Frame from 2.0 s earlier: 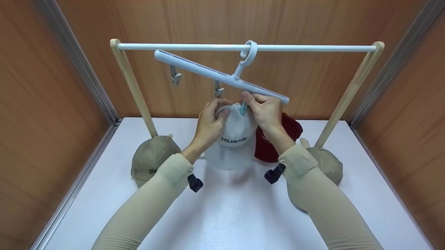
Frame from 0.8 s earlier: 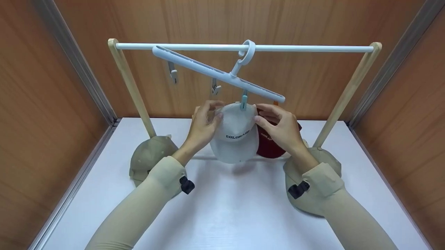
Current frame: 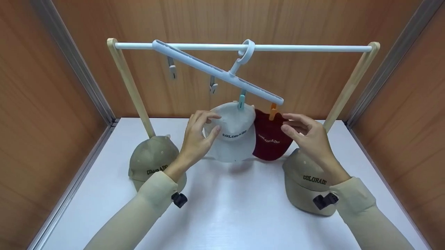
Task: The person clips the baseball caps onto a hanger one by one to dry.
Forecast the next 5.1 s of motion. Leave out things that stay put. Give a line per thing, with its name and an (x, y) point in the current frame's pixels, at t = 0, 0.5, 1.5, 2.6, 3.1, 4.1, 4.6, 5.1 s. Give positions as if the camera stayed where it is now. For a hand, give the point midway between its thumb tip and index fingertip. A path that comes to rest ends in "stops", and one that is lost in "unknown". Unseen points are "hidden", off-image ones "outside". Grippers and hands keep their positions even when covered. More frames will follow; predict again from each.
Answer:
khaki baseball cap: (310, 182) (310, 182) (310, 182) (310, 182) (310, 180) (304, 182) (300, 180) (297, 179)
left hand: (217, 122) (224, 131) (252, 147) (268, 154) (275, 156) (272, 158) (272, 156) (276, 155)
right hand: (281, 122) (298, 129) (323, 141) (323, 149) (324, 150) (316, 151) (309, 150) (303, 151)

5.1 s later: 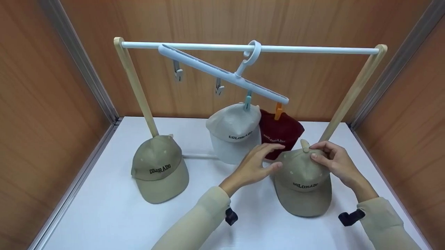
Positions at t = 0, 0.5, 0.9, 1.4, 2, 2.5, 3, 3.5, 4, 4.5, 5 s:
khaki baseball cap: (302, 182) (297, 179) (289, 176) (280, 177) (265, 176) (251, 178) (238, 176) (227, 171) (221, 165) (219, 159) (219, 152)
left hand: (280, 156) (282, 155) (279, 152) (270, 149) (261, 150) (250, 150) (238, 147) (228, 140) (223, 131) (219, 124) (217, 113)
right hand: (307, 152) (302, 151) (293, 147) (283, 146) (272, 147) (261, 150) (249, 150) (239, 144) (234, 136) (231, 129) (229, 120)

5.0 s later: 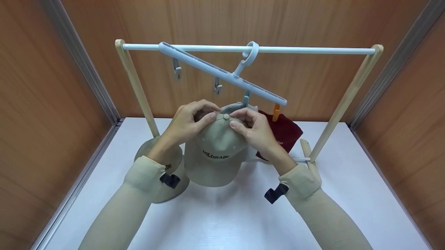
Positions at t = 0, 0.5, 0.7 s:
khaki baseball cap: (216, 150) (225, 144) (224, 143)
left hand: (215, 112) (214, 82) (217, 82)

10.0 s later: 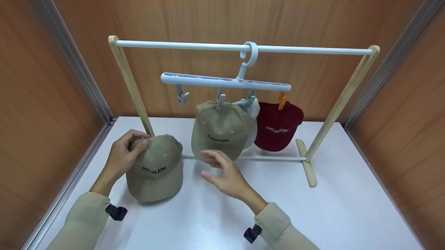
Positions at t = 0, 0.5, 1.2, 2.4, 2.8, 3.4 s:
khaki baseball cap: (155, 168) (157, 170) (169, 172) (184, 168) (189, 162) (191, 162)
left hand: (145, 139) (144, 137) (152, 137) (161, 129) (162, 121) (163, 122)
right hand: (198, 163) (186, 151) (172, 139) (178, 134) (182, 122) (176, 92)

